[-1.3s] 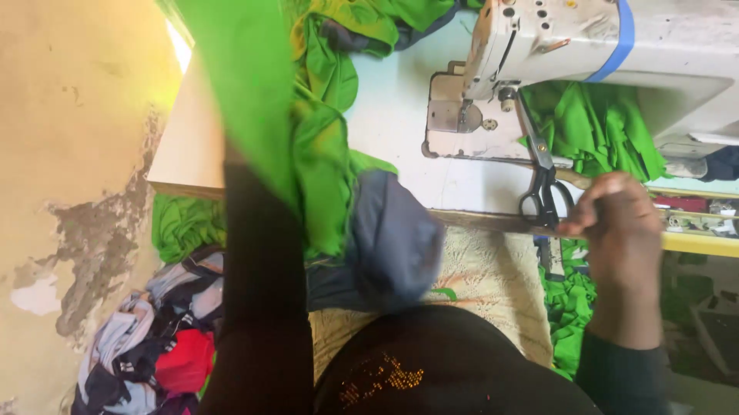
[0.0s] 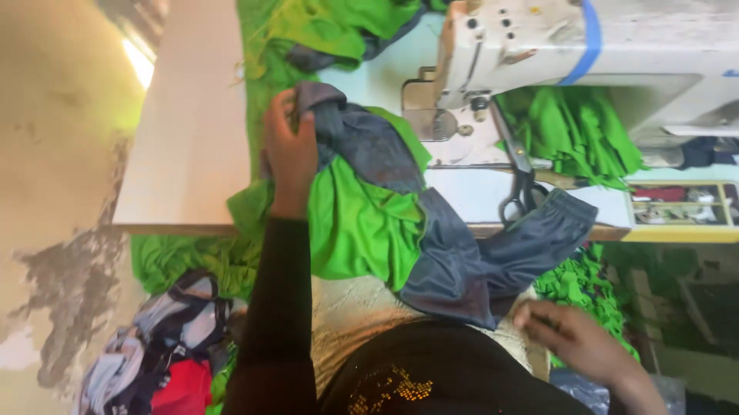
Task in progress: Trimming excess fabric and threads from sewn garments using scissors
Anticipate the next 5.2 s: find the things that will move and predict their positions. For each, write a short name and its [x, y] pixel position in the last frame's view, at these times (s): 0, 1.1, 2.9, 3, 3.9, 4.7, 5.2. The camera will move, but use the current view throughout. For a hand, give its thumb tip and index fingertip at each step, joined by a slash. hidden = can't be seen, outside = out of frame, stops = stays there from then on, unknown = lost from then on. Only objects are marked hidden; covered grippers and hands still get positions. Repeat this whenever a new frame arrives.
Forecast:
green and grey garment: [387, 219] [370, 209] [364, 259] [370, 258] [367, 268] [363, 227] [361, 227]
left hand: [304, 108]/[291, 89] [382, 209]/[382, 201] unknown
right hand: [515, 320]/[519, 329] [414, 257]/[417, 232] [604, 280]/[585, 260] [598, 287]/[568, 278] [474, 278]/[454, 274] [472, 237]/[466, 249] [524, 213]/[534, 188]

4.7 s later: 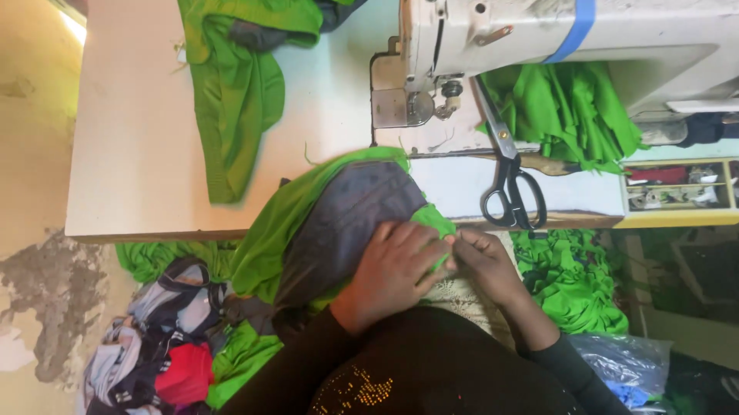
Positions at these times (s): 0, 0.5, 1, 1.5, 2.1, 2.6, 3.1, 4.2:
green and grey garment: [335, 225] [331, 227] [327, 229] [323, 228] [322, 227] [323, 231] [325, 234] [280, 290]
black-handled scissors: [507, 161] [507, 162] [515, 294] [488, 292] [456, 275] [448, 259] [522, 288] [517, 168]
left hand: [445, 274]/[448, 246] [430, 242]/[440, 237] [423, 238]/[435, 239] [424, 241]/[432, 240] [420, 251]/[433, 258] [425, 263]/[433, 271] [411, 261]/[423, 258] [50, 150]/[41, 146]
right hand: [448, 235]/[441, 249] [504, 208]/[514, 181] [517, 336]/[537, 338] [483, 327]/[518, 333] [454, 312]/[474, 323] [443, 292]/[465, 308] [498, 317]/[506, 327] [439, 310]/[450, 315]

